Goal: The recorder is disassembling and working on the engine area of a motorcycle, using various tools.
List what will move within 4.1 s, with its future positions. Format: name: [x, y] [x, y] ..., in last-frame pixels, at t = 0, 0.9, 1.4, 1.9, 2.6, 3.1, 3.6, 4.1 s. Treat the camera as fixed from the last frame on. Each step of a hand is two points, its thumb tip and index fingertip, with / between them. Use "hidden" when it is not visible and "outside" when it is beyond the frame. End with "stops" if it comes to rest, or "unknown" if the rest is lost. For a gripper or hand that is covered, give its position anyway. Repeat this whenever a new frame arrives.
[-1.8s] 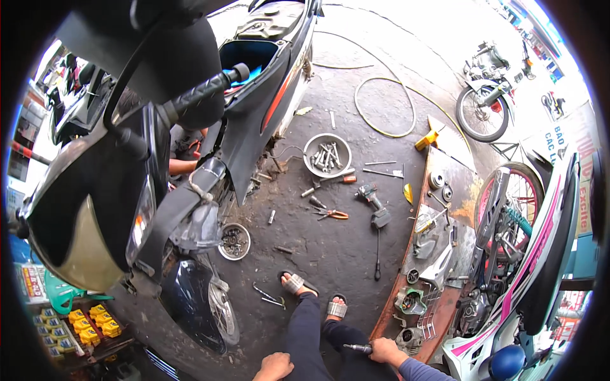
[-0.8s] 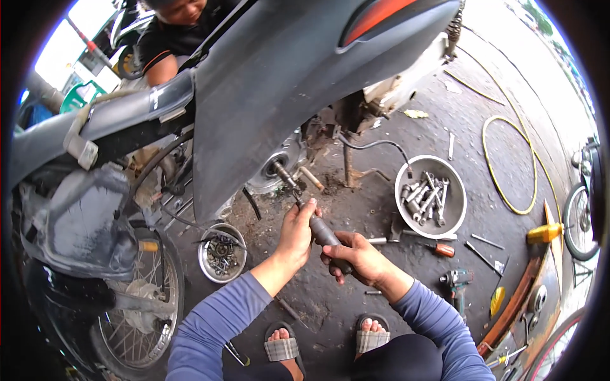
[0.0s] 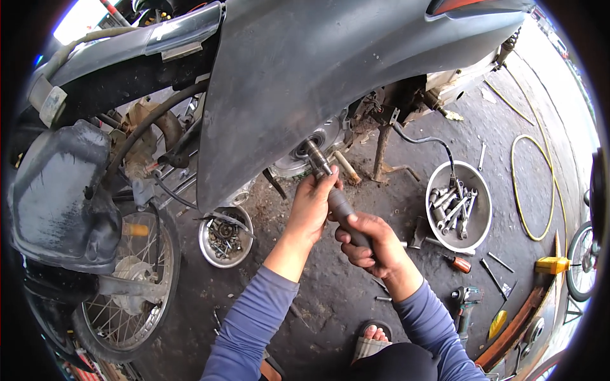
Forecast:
dark cylindrical hand impact driver: [342, 210] [381, 223] [373, 263] [354, 310] stops
small sledgehammer with metal handle: [431, 241] [431, 241] [434, 243] [396, 233] [358, 222] [347, 213] stops
left hand: [335, 168]/[337, 178] [346, 184]/[354, 187] [354, 219]/[359, 234] [303, 272]/[297, 264] [279, 256]/[272, 236] stops
right hand: [355, 216]/[338, 221] [375, 239]/[386, 213] [430, 243]/[431, 236] [384, 227]/[385, 238] [360, 204]/[352, 215] [346, 200]/[341, 209] stops

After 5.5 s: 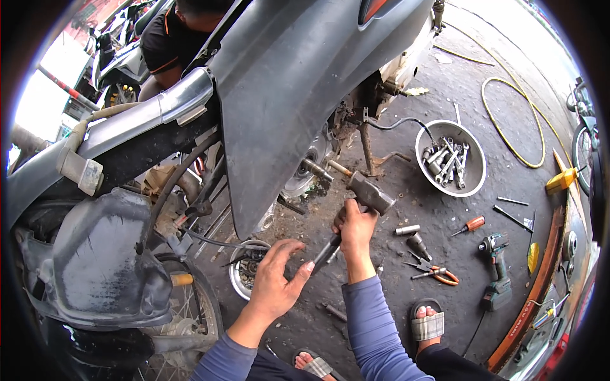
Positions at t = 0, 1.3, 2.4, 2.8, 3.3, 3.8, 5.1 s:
small sledgehammer with metal handle: [358, 209] [366, 216] [385, 220] [355, 209] [359, 207] [367, 209] [403, 239]
right hand: [351, 199]/[353, 206] [358, 202]/[358, 208] [378, 199]/[373, 211] [357, 200]/[354, 210] [361, 196]/[362, 204] [372, 198]/[370, 204] [403, 219]/[400, 228]

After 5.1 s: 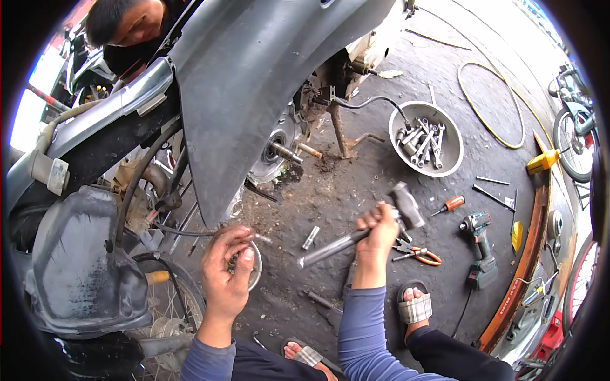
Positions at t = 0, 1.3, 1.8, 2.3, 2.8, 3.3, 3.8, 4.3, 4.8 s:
small sledgehammer with metal handle: [383, 221] [356, 213] [339, 219] [325, 207] [318, 196] [437, 231] [440, 231] [412, 225] [375, 219]
left hand: [251, 249]/[247, 232] [232, 251]/[235, 241] [225, 255]/[231, 247] [229, 252]/[235, 245] [220, 265]/[229, 255] [218, 263]/[227, 256] [207, 269]/[217, 262] [218, 258]/[228, 253] [213, 254]/[225, 250]
right hand: [382, 200]/[379, 210] [340, 203]/[344, 215] [326, 215]/[333, 224] [313, 205]/[317, 215] [321, 199]/[320, 207] [436, 212]/[429, 223] [437, 213]/[432, 225] [403, 213]/[402, 222] [361, 213]/[364, 221]

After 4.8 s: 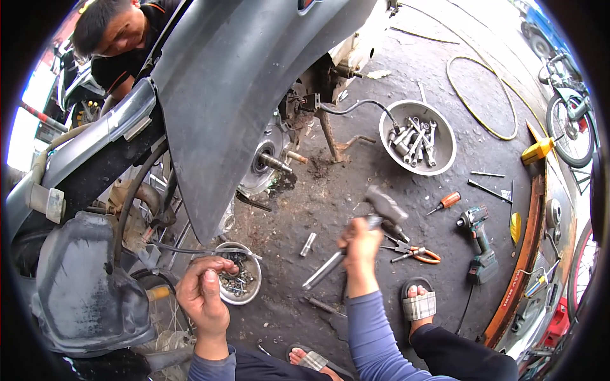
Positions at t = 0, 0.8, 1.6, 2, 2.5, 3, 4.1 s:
small sledgehammer with metal handle: [371, 223] [427, 233] [332, 226] [319, 197] [376, 217] [391, 226] [319, 194]
left hand: [209, 270]/[221, 265] [203, 274]/[215, 270] [219, 269]/[230, 267] [221, 267]/[232, 266] [228, 263]/[240, 262] [221, 263]/[235, 266] [218, 255]/[231, 257]
right hand: [356, 218]/[359, 226] [429, 215]/[424, 222] [318, 227]/[320, 235] [320, 204]/[321, 205] [359, 202]/[357, 207] [386, 209]/[376, 215] [331, 204]/[330, 207]

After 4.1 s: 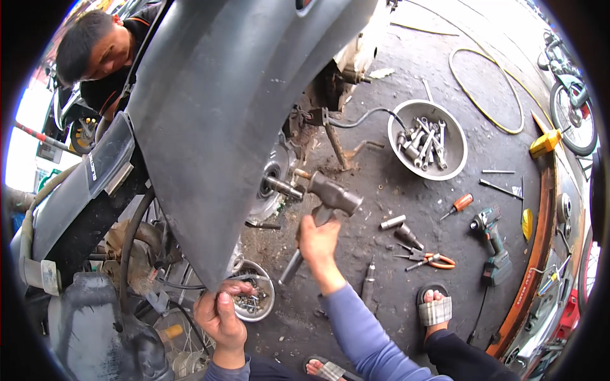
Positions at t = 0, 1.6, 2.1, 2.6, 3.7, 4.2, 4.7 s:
small sledgehammer with metal handle: [324, 212] [320, 212] [326, 205] [322, 211] [325, 211] [324, 212] [370, 224]
left hand: [224, 293]/[237, 293] [228, 292]/[241, 291] [228, 294]/[242, 295] [228, 295]/[242, 295] [214, 314]/[230, 309] [215, 314]/[231, 308] [209, 324]/[226, 318]
right hand: [338, 223]/[337, 225] [330, 223]/[330, 229] [343, 224]/[343, 228] [320, 225]/[320, 226] [326, 217]/[327, 225] [330, 222]/[330, 230] [363, 219]/[360, 228]

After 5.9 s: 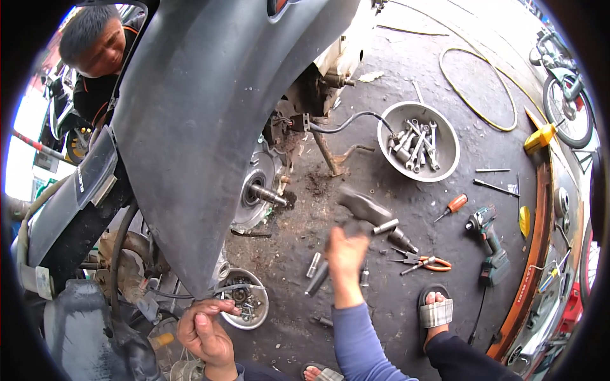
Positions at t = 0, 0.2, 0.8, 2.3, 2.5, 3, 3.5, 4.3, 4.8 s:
small sledgehammer with metal handle: [352, 227] [416, 245] [403, 248] [411, 249] [327, 218] [331, 214] [318, 220] [400, 242] [412, 243]
left hand: [201, 311]/[219, 308] [202, 311]/[219, 308] [218, 308]/[233, 304] [218, 303]/[238, 300] [221, 301]/[240, 299] [221, 304]/[238, 302] [222, 304]/[240, 302] [212, 298]/[230, 297] [208, 311]/[229, 308]
right hand: [336, 224]/[340, 230] [408, 231]/[408, 239] [393, 229]/[385, 240] [401, 229]/[398, 237] [317, 226]/[321, 223] [321, 219]/[322, 218] [307, 220]/[309, 222] [377, 223]/[375, 231] [391, 221]/[386, 231]

